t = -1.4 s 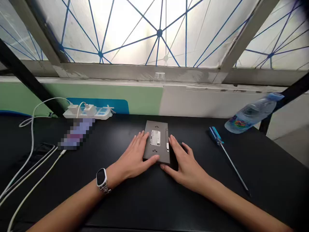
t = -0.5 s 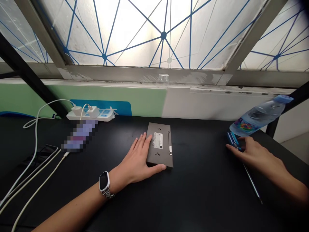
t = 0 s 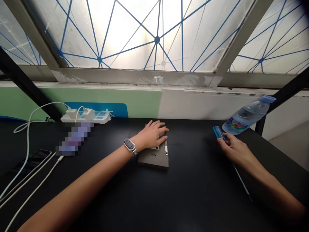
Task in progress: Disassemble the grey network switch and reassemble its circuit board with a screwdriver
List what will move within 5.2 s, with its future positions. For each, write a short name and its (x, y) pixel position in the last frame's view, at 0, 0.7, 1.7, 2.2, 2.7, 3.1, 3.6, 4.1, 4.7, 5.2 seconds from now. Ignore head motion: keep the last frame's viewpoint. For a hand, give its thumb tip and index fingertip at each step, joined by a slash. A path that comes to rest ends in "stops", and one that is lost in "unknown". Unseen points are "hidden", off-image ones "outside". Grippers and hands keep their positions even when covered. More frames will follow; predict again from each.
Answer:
grey network switch body with circuit board: (154, 152) (149, 154) (147, 152) stops
blue-handled screwdriver: (230, 157) (165, 105) (160, 105) stops
left hand: (167, 138)/(168, 132) (149, 135)/(158, 133) (156, 131)/(162, 126) (160, 129)/(161, 127) (160, 130)/(162, 129) (161, 128)/(156, 131) (160, 129)/(160, 130) (161, 129)/(159, 130) (161, 127)/(161, 131) (162, 129)/(163, 128)
right hand: (217, 139)/(218, 137) (159, 98)/(167, 88) (157, 105)/(157, 95) (154, 120)/(157, 117) (156, 121)/(158, 122) (156, 120)/(153, 119) (158, 120)/(160, 121) (155, 119)/(158, 121) (155, 119)/(154, 117) (155, 118)/(161, 119)

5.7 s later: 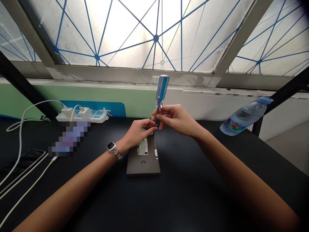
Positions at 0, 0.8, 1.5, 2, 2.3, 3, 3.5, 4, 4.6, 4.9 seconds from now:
left hand: (158, 128)/(157, 128) (157, 128)/(161, 128) (159, 128)/(158, 130) (160, 127)/(152, 132) (159, 130)/(162, 131) (161, 130)/(154, 132) (159, 132)/(162, 131) (160, 131)/(158, 133) (159, 131)/(160, 133) (160, 130)/(158, 131)

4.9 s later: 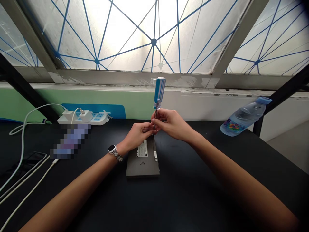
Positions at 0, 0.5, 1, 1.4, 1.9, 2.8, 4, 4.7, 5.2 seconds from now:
grey network switch body with circuit board: (143, 153) (143, 153) (143, 153) (143, 153) (143, 153) (143, 153) (144, 151) (141, 141) (129, 145)
blue-handled screwdriver: (157, 108) (179, 107) (177, 137) (180, 138) (178, 140) (180, 137) (183, 152) (172, 133) (172, 133)
small dark screw: hidden (149, 135) (147, 144) (149, 146) (148, 146) hidden hidden hidden hidden
left hand: (159, 131)/(157, 132) (149, 133)/(149, 131) (146, 147)/(146, 144) (146, 148)/(148, 148) (145, 149)/(146, 150) (100, 142)/(101, 144) (143, 151)/(134, 132) (144, 149)/(135, 124) (125, 127)/(140, 137)
right hand: (152, 120)/(153, 123) (167, 113)/(168, 115) (171, 136)/(176, 135) (172, 138)/(176, 138) (172, 139)/(176, 139) (175, 138)/(179, 137) (183, 149)/(186, 155) (155, 146)/(157, 127) (170, 157)/(169, 147)

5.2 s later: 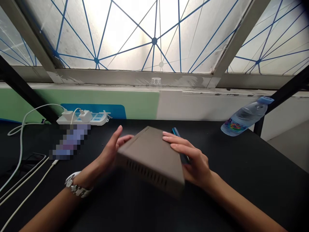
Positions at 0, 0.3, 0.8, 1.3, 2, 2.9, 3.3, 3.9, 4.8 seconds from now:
grey network switch body with circuit board: (133, 148) (134, 160) (139, 149) (141, 154) (143, 163) stops
blue-handled screwdriver: (177, 134) (177, 134) (177, 134) (177, 134) (177, 134) (184, 150) (184, 148) (151, 104) (149, 110)
grey metal switch cover: (154, 157) (152, 161) (169, 146) (184, 137) (154, 121) (141, 123) stops
left hand: (127, 128)/(141, 138) (142, 140)/(146, 140) (133, 132)/(136, 132) (138, 138)/(139, 141) (138, 149)/(133, 139) (138, 142)/(136, 138) (152, 138)/(155, 136) (148, 133)/(153, 132) (147, 135)/(152, 135)
right hand: (173, 158)/(171, 148) (172, 151)/(168, 141) (175, 140)/(171, 148) (185, 141)/(191, 152) (165, 134)/(163, 132) (172, 138)/(181, 140) (174, 139)/(181, 141) (146, 103)/(154, 105) (147, 110)/(155, 112)

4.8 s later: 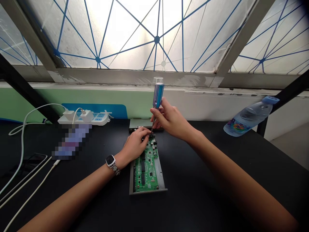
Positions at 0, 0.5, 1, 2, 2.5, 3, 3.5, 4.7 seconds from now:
left hand: (149, 135)/(154, 135) (154, 131)/(157, 132) (154, 132)/(158, 132) (154, 132)/(157, 133) (154, 133)/(157, 132) (153, 133)/(156, 132) (152, 132)/(156, 128) (155, 132)/(154, 133)
right hand: (150, 110)/(157, 112) (149, 113)/(152, 113) (146, 115)/(155, 116) (147, 115)/(148, 116) (146, 111)/(164, 119) (151, 111)/(163, 119) (150, 113)/(156, 117) (150, 121)/(150, 121)

